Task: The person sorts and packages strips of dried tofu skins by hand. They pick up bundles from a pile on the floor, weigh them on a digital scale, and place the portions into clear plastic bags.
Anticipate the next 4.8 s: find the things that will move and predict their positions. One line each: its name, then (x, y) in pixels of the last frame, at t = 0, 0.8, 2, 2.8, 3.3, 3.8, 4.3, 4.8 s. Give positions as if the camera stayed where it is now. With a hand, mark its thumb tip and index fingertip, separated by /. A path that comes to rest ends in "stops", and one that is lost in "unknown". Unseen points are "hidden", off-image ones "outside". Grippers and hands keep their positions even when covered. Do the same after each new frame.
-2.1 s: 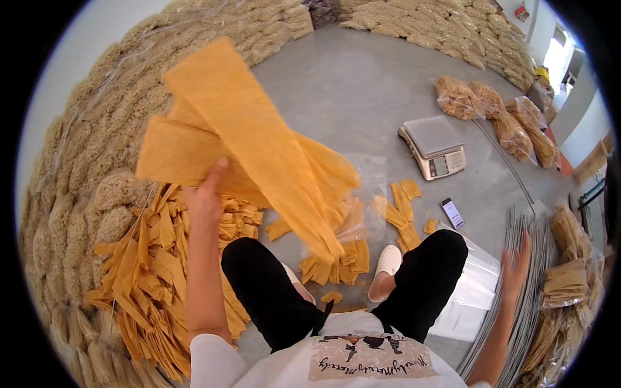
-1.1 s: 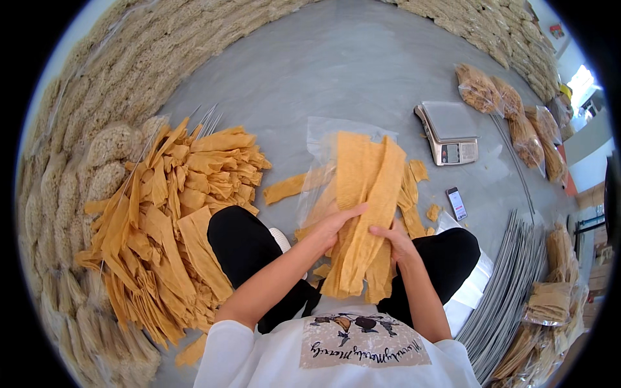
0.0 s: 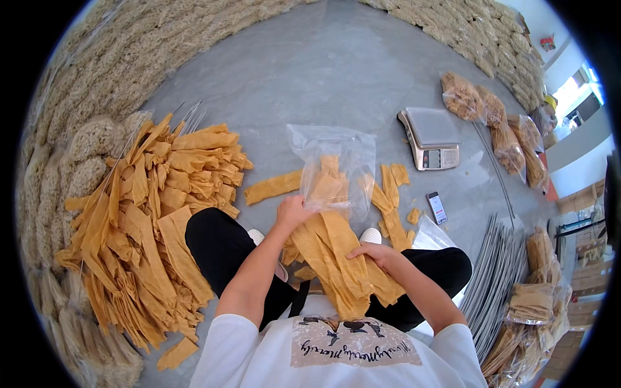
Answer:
clear plastic bag: (335, 165) (331, 166) (331, 167) (331, 167) (328, 170) (322, 169) stops
bundle of tofu skin strips: (340, 257) (326, 238) (336, 235) (342, 224) (341, 211) (331, 213) stops
left hand: (313, 207)/(301, 207) (305, 213)/(295, 219) (310, 206)/(303, 210) (311, 213)/(306, 214) (313, 206)/(316, 195) outside outside outside
right hand: (348, 256)/(339, 254) (340, 230)/(339, 222) (333, 264)/(335, 260) (333, 252)/(345, 242) (345, 251)/(350, 234) (334, 248)/(328, 230) (329, 247)/(321, 229) (326, 248)/(318, 232)

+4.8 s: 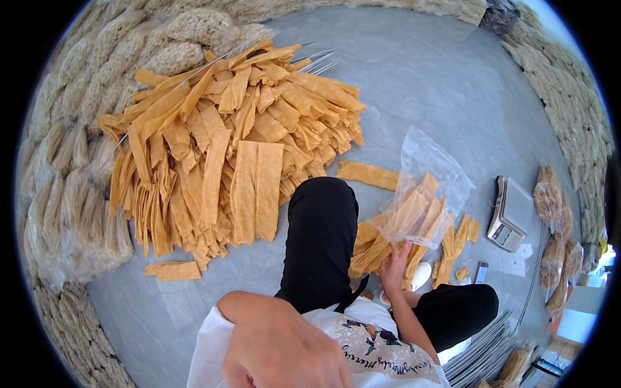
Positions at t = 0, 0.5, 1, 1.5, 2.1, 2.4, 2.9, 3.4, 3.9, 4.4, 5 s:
bundle of tofu skin strips: (257, 190) (257, 190) (263, 185) (229, 184) (234, 126) (395, 71) (446, 246) (431, 246) (460, 232) (466, 267) (420, 276)
left hand: outside (268, 178)/(227, 160) (275, 193)/(247, 175) (233, 183)/(207, 172) (239, 164)/(217, 142) (351, 136)/(345, 89) (439, 230)/(439, 207) (422, 209)/(411, 193) (433, 194)/(430, 182) (411, 242)/(415, 224) (414, 226)/(404, 225)
right hand: (389, 261)/(392, 243) (390, 262)/(393, 244) (391, 265)/(394, 247) (389, 268)/(393, 254) (382, 252)/(384, 239) (449, 205)/(485, 169) (464, 240)/(465, 229) (429, 253)/(439, 229) (458, 259)/(474, 232) (468, 276)/(469, 260) (419, 273)/(416, 263)

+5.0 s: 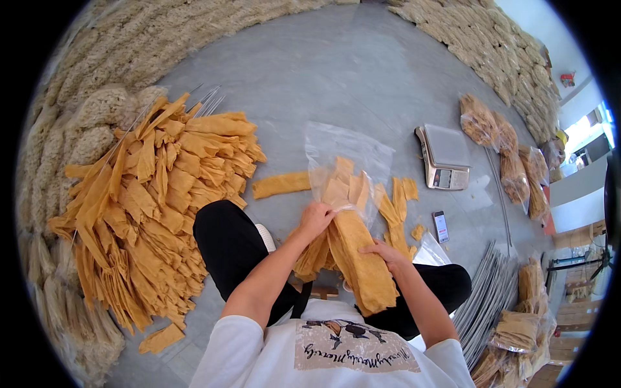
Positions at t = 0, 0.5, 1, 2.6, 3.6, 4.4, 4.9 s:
clear plastic bag: (346, 167) (339, 166) (325, 161) stops
bundle of tofu skin strips: (359, 254) (341, 199) (332, 205) stops
bundle of tofu skin strips: hidden hidden (160, 175) (159, 192) (198, 258) (348, 157) (382, 203)
left hand: (336, 211)/(327, 215) (337, 221)/(331, 214) (177, 185)/(161, 180) (165, 218)/(160, 211) (196, 297)/(186, 278) (297, 176)/(309, 155) (235, 160)/(235, 162)
right hand: (359, 251)/(355, 243) (335, 229)/(338, 216) (343, 242)/(345, 224) (339, 260)/(335, 255) (331, 263)/(326, 258) (338, 180)/(350, 161) (377, 219)/(385, 207)

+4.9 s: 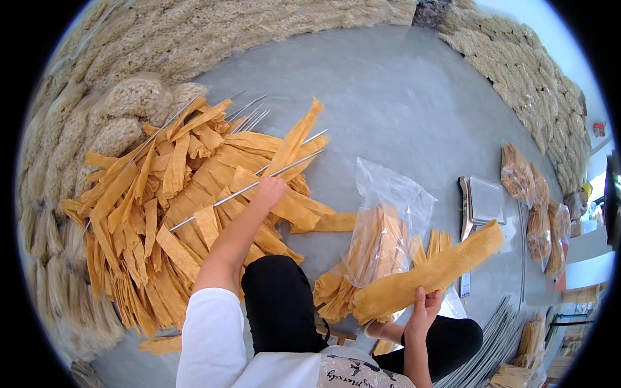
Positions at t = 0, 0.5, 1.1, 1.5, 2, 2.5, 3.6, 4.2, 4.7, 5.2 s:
bundle of tofu skin strips: (430, 275) (483, 251) (385, 297) (438, 295) (408, 323) (379, 301) (374, 271) stops
pair of thin metal rods: (254, 185) (254, 185) (254, 185) (254, 185) (254, 185) (254, 185) (261, 189) (264, 222) (347, 208) (433, 220)
left hand: (279, 187)/(279, 189) (334, 199)/(340, 197) (410, 219)/(434, 222) (404, 209)/(409, 189) (373, 249)/(366, 251) (383, 263)/(375, 260) (276, 189)/(269, 168) (290, 214)/(287, 210) (258, 228)/(251, 222) (302, 216)/(294, 213)
right hand: (421, 289)/(430, 276) (457, 279)/(466, 268) (402, 293)/(391, 277) (442, 299)/(450, 279) (413, 328)/(413, 309) (377, 288)/(382, 274) (376, 318)/(377, 307) (322, 214)/(316, 201) (495, 149)/(510, 160) (602, 230)/(606, 218)

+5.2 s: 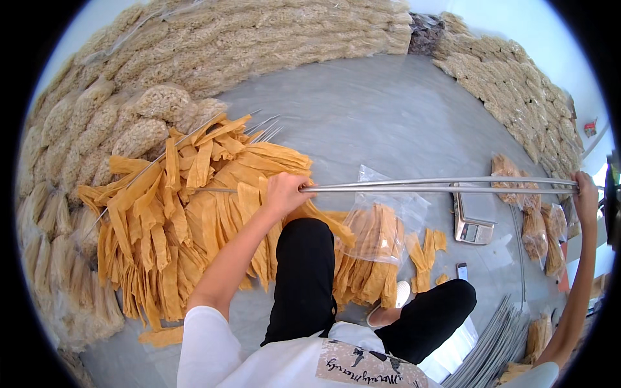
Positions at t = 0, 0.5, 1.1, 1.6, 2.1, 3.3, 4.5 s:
pair of thin metal rods: (412, 185) (459, 205) (526, 294) (477, 384) hidden hidden hidden
bundle of tofu skin strips: hidden hidden hidden hidden (224, 210) (389, 230) (379, 248)
left hand: (312, 190)/(305, 189) (277, 193)/(266, 192) (241, 194)/(238, 191) (217, 194)/(209, 191) (226, 206)/(217, 204) (296, 219)/(292, 226) (377, 240)/(373, 225)
right hand: (575, 185)/(577, 173) (557, 207)/(567, 210) (513, 387)/outside outside outside/(484, 387) (393, 263)/(400, 250) (391, 265)/(388, 252)

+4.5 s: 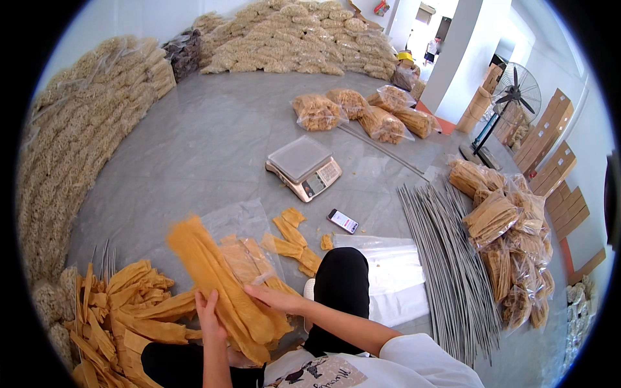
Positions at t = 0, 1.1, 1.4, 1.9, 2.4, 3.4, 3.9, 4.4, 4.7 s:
clear plastic bag: (243, 238) (233, 253) (234, 251) (232, 245) (227, 246) (199, 256) stops
bundle of tofu skin strips: (228, 291) (263, 273) (259, 304) (249, 322) (236, 317) (199, 294) (153, 292) stops
folded tofu skin strip: (165, 310) (165, 310) (165, 310) (165, 310) (165, 310) (165, 310) (162, 302) (161, 304) (178, 289)
left hand: (217, 291)/(208, 279) (243, 308)/(226, 289) (244, 307)/(236, 297) (231, 283)/(230, 289) (236, 283)/(234, 289) (141, 313)/(130, 306) (142, 305)/(143, 301) (133, 297)/(128, 285) (139, 305)/(121, 295)
right hand: (245, 298)/(242, 284) (311, 271)/(304, 257) (317, 298)/(306, 288) (295, 317)/(288, 316) (277, 311)/(274, 315) (264, 309)/(258, 290) (233, 312)/(218, 293) (194, 314)/(184, 294) (204, 303)/(197, 285)

